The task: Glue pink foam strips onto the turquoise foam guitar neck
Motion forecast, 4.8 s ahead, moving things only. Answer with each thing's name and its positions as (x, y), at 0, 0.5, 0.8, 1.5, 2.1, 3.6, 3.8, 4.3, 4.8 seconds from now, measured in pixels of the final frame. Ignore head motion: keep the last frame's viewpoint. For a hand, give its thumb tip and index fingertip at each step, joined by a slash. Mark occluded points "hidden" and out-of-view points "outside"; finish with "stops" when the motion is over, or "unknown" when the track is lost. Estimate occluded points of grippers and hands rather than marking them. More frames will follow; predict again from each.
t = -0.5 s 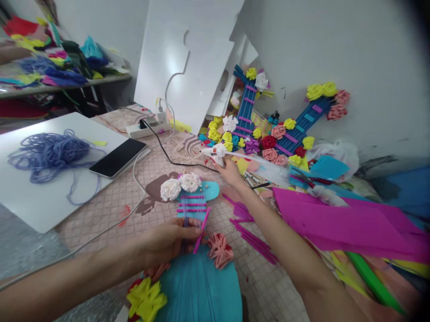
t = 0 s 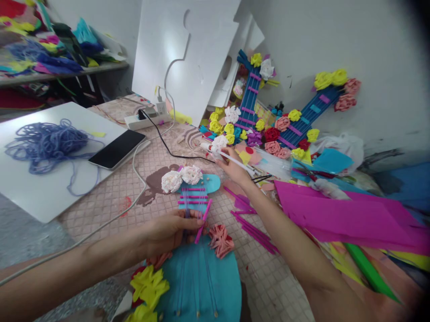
white hot glue gun: (216, 151) (208, 150) stops
thin pink foam strip: (204, 221) (203, 221) (203, 221) (204, 222) (204, 226) (221, 209) (218, 209) (199, 209) (195, 209)
right hand: (217, 159)/(219, 151) (213, 157)/(212, 157) (211, 161)/(212, 152) (213, 193)/(209, 195) (210, 208)/(213, 210) (236, 209)/(235, 210) (232, 208)/(230, 209) (214, 207)/(212, 209) (212, 207)/(209, 210)

